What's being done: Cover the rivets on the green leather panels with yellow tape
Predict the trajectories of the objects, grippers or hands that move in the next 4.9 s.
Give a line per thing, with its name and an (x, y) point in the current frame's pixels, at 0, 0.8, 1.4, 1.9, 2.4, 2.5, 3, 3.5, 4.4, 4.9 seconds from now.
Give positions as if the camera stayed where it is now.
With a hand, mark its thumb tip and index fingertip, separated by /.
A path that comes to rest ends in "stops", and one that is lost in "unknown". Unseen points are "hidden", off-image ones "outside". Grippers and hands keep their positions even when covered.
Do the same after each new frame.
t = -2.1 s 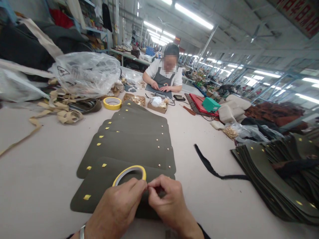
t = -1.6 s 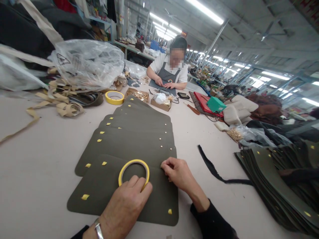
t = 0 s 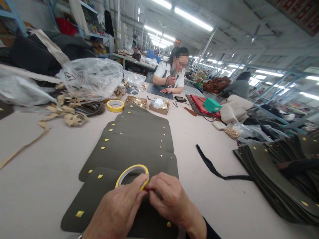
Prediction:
yellow tape roll: (132, 181) (134, 167) (133, 167) (129, 168) (135, 152) (135, 149) (137, 150) (142, 168) (139, 165) (135, 164)
stack of green leather panels: (120, 193) (121, 185) (119, 188) (119, 188) (119, 188) (119, 188) (129, 182) (123, 187) stops
left hand: (143, 194)/(148, 179) (140, 180)/(146, 182) (140, 178)/(145, 179) (143, 174)/(144, 174) (148, 157)/(148, 155) (146, 155)/(147, 152) (148, 157)/(149, 156) (151, 178)/(155, 161) (150, 174)/(151, 178) (141, 178)/(145, 180)
right hand: (151, 190)/(145, 193) (163, 155)/(162, 158) (163, 153)/(162, 151) (160, 156)/(160, 153) (160, 163)/(159, 153) (165, 163)/(163, 154) (174, 169)/(173, 159) (161, 177)/(155, 172) (165, 167)/(164, 169) (160, 169)/(158, 174)

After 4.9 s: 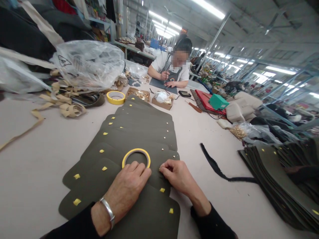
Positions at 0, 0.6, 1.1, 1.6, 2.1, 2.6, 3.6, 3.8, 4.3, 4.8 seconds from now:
yellow tape roll: (136, 161) (134, 158) (134, 157) (140, 166) (144, 160) (139, 159) (142, 165) (145, 170) (151, 177) (155, 177)
stack of green leather panels: (120, 196) (120, 196) (112, 202) (109, 198) stops
left hand: (142, 177)/(146, 179) (143, 171)/(145, 173) (143, 168)/(147, 168) (151, 178)/(156, 165) (155, 170)/(156, 174) (146, 171)/(149, 175) (153, 174)/(158, 158) (156, 181)/(161, 165) (162, 189)/(163, 198) (166, 196)/(169, 202)
right hand: (163, 168)/(160, 173) (164, 171)/(161, 174) (162, 175)/(159, 183) (159, 176)/(154, 179) (166, 161)/(165, 164) (165, 157)/(162, 160) (166, 166)/(161, 163) (164, 180)/(158, 180) (170, 188)/(170, 193) (173, 183)/(174, 187)

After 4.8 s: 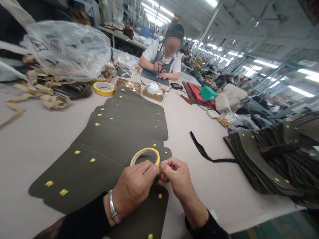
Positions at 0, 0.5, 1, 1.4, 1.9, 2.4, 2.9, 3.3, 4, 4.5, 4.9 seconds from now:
yellow tape roll: (145, 160) (136, 159) (136, 159) (138, 157) (141, 163) (141, 164) (135, 154) (131, 154) (75, 158) (8, 162) (8, 162)
stack of green leather panels: (102, 183) (102, 183) (102, 183) (102, 183) (102, 183) (102, 183) (102, 183) (102, 183) (102, 183) (106, 184) (105, 189)
left hand: (155, 175)/(158, 180) (145, 172)/(148, 174) (144, 172)/(148, 174) (145, 172)/(151, 171) (152, 173)/(158, 157) (152, 170)/(154, 176) (145, 164)/(150, 165) (139, 165)/(144, 167) unknown
right hand: (162, 165)/(164, 169) (166, 173)/(166, 177) (169, 171)/(168, 167) (166, 172)/(164, 177) (162, 174)/(156, 170) (162, 171)/(157, 173) (168, 151)/(168, 155) (167, 152)/(165, 151) (167, 150)/(166, 154) (135, 144)/(137, 132) (124, 156)/(125, 151)

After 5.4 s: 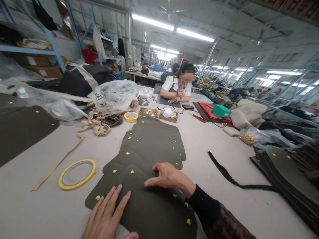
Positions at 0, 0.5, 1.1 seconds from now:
stack of green leather panels: (142, 202) (149, 213) (157, 201)
right hand: (145, 187)/(152, 172) (155, 215)/(160, 202) (181, 201)/(178, 199)

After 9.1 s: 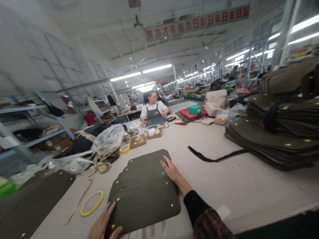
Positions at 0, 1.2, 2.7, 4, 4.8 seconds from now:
yellow tape roll: (92, 203) (125, 213) (140, 217) (146, 207) (141, 205)
right hand: (163, 161)/(164, 156) (137, 202)/(130, 202) (161, 216)/(161, 224) (172, 203)/(173, 208) (174, 204)/(173, 209)

